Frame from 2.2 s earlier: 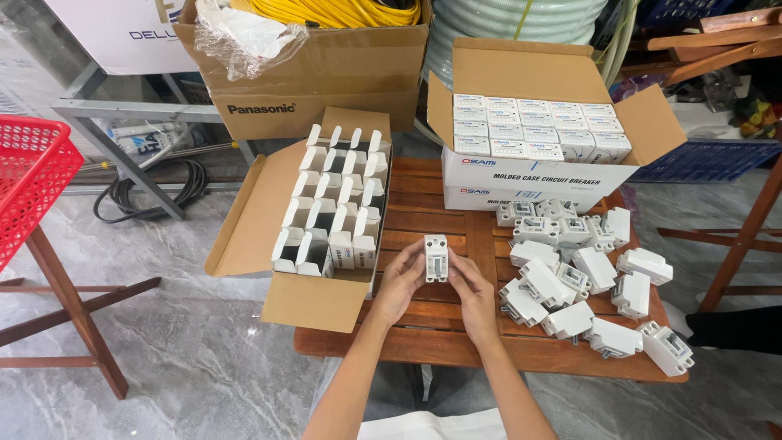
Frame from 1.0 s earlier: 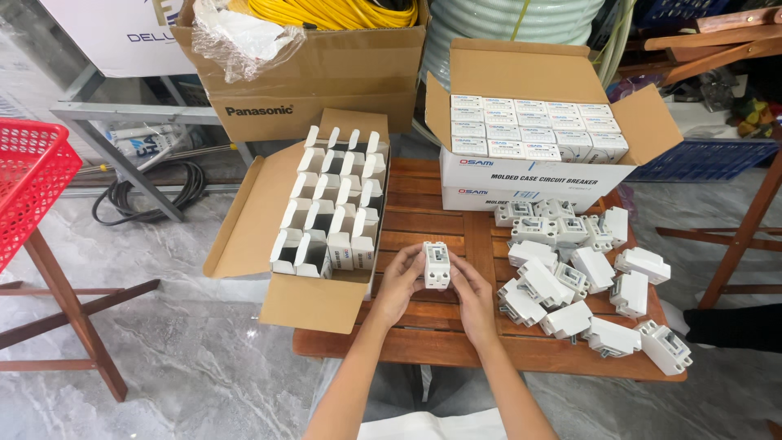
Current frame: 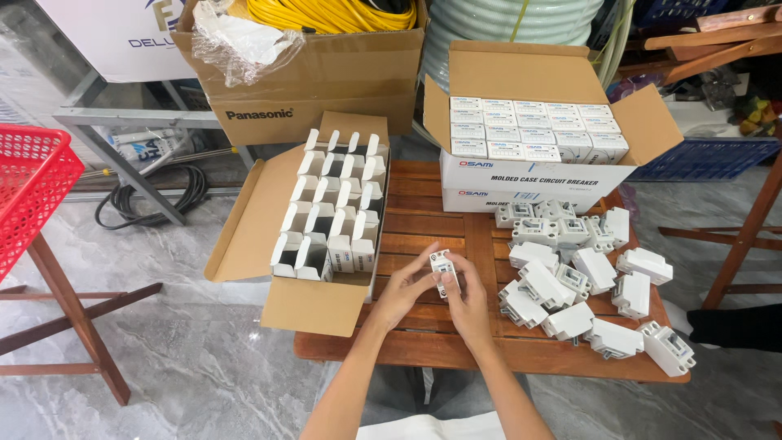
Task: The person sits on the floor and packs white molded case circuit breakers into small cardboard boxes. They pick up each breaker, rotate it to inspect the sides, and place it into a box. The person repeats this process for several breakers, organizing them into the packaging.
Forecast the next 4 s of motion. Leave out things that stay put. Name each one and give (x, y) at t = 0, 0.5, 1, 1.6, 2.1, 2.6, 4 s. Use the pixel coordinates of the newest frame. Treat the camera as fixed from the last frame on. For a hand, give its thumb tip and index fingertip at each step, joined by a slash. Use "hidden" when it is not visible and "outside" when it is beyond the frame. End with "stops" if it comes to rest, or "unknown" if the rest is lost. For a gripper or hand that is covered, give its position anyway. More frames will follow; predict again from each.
left hand: (441, 274)/(436, 239) (433, 265)/(428, 242) (425, 259)/(431, 244) (433, 265)/(432, 244) (423, 257)/(426, 241) (423, 256)/(425, 238) (417, 255)/(424, 242)

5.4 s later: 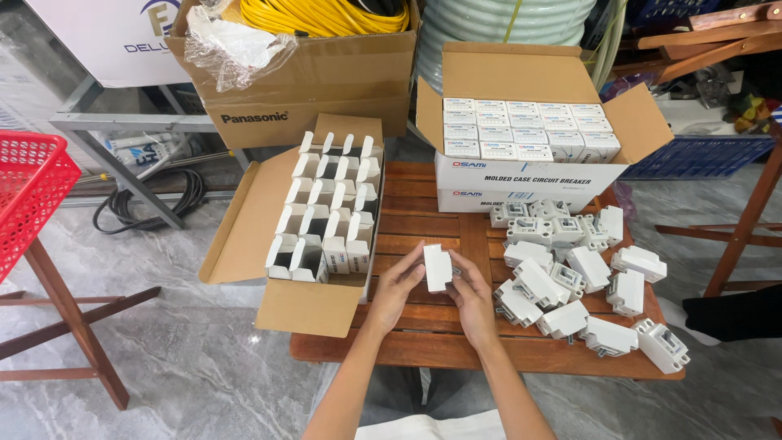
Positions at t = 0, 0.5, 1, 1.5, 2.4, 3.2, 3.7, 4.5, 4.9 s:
left hand: (425, 265)/(421, 241) (425, 267)/(421, 240) (422, 262)/(421, 240) (423, 263)/(422, 243) (431, 267)/(429, 243) (428, 268)/(427, 243) (425, 265)/(427, 245) (437, 271)/(429, 253) (438, 272)/(436, 249)

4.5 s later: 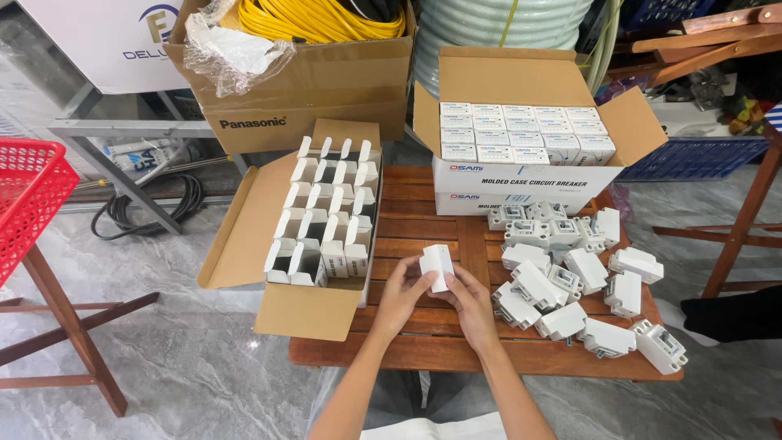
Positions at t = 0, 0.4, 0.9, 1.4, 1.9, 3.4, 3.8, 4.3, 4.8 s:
white circuit breaker: (437, 268) (447, 267) (442, 269) (442, 277) (438, 271) (441, 282) (445, 278) (454, 272) (461, 273)
left hand: (435, 273)/(426, 255) (435, 273)/(433, 251) (428, 272)/(430, 249) (425, 277)/(434, 258) (423, 267)/(427, 251) (433, 279)/(424, 249) (439, 285)/(434, 257) (389, 308)/(389, 290) (309, 276)/(286, 270)
right hand: (447, 273)/(441, 257) (460, 270)/(451, 254) (448, 280)/(450, 253) (443, 289)/(445, 260) (441, 282)/(447, 253) (452, 270)/(436, 268) (458, 267)/(444, 255) (454, 276)/(452, 264) (472, 270)/(453, 258)

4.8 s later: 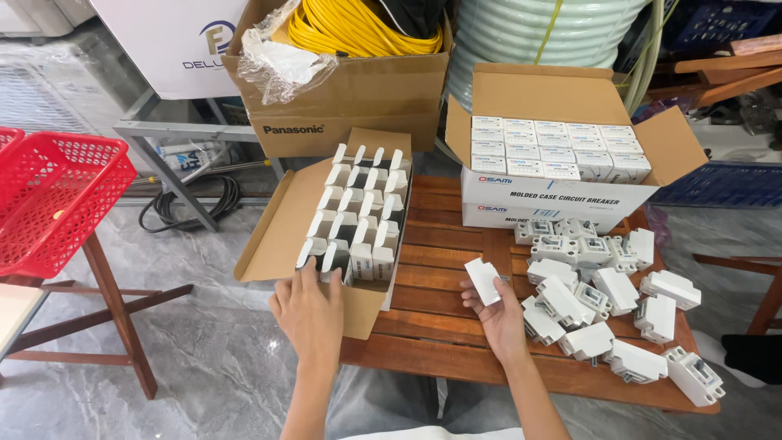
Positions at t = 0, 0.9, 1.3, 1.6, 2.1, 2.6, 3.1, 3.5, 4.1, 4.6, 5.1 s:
white circuit breaker: (484, 281) (531, 288) (470, 293) (465, 298) (451, 300) (452, 310) (455, 311) (454, 310) (454, 314) stops
small white cardboard box: (336, 263) (460, 302) (455, 312) (453, 312) (454, 312) (458, 312) stops
small clear plastic bag of screws: hidden hidden hidden hidden hidden hidden (585, 261) (589, 258) (518, 296) (483, 304) (469, 313)
left hand: (336, 273)/(315, 265) (465, 297)/(460, 269) (443, 290)/(458, 273) (434, 283)/(449, 271) (435, 291)/(452, 271) (454, 305)/(455, 277) (472, 332)/(455, 282) (470, 329)/(456, 283) (467, 334)/(456, 288) stops
right hand: (495, 278)/(476, 266) (527, 302)/(545, 270) (465, 311)/(486, 282) (463, 310)/(474, 287) (459, 317)/(459, 298) (456, 323)/(452, 310) (582, 268)/(585, 261) (604, 250)/(601, 251) (524, 274)/(521, 274) (496, 300)/(489, 294) (484, 315)/(482, 307)

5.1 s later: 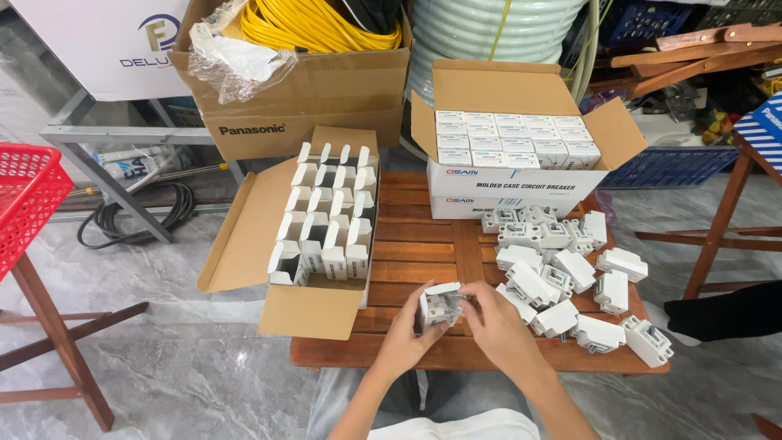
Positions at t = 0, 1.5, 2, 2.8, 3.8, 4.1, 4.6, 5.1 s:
small white cardboard box: (440, 309) (439, 304) (439, 305) (531, 229) (550, 159) stops
small white cardboard box: (286, 264) (286, 264) (286, 264) (286, 264) (286, 264) (286, 264) (286, 264) (271, 248)
left hand: (447, 324)/(435, 282) (429, 310)/(429, 294) (431, 317)/(434, 313) (433, 327)/(433, 301) (433, 322)/(436, 311) (434, 323)/(439, 313) (353, 309)/(352, 285) (244, 258)/(249, 252)
right hand: (464, 305)/(462, 297) (447, 308)/(444, 292) (446, 323)/(441, 305) (531, 236)/(557, 218) (536, 174)/(555, 156) (494, 215)/(522, 179) (440, 280)/(436, 275) (444, 282)/(436, 279)

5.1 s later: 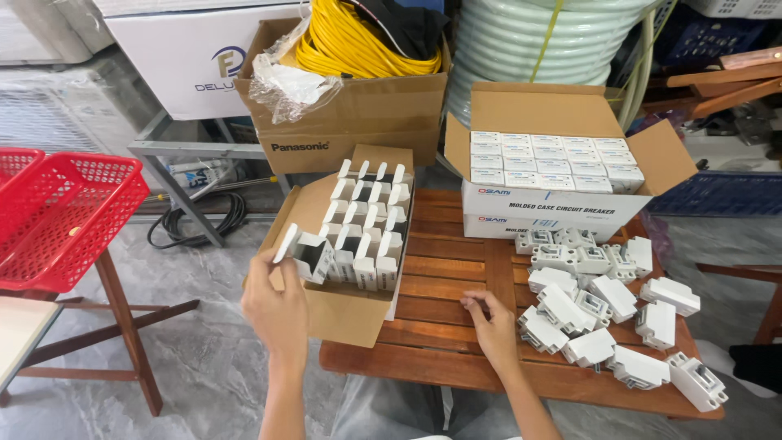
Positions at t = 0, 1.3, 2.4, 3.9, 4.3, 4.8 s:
small white cardboard box: (307, 254) (473, 295) stops
white circuit breaker: (562, 309) (547, 304) (470, 329) stops
left hand: (283, 262)/(287, 257) (489, 323)/(488, 292) (472, 356)/(466, 319) (470, 354)/(467, 322) (471, 362)/(469, 330) (468, 352)/(466, 323)
right hand: (471, 300)/(463, 296) (558, 316)/(578, 288) (482, 337)/(480, 310) (470, 348)/(478, 310) (474, 344)/(480, 318) (483, 334)/(478, 310)

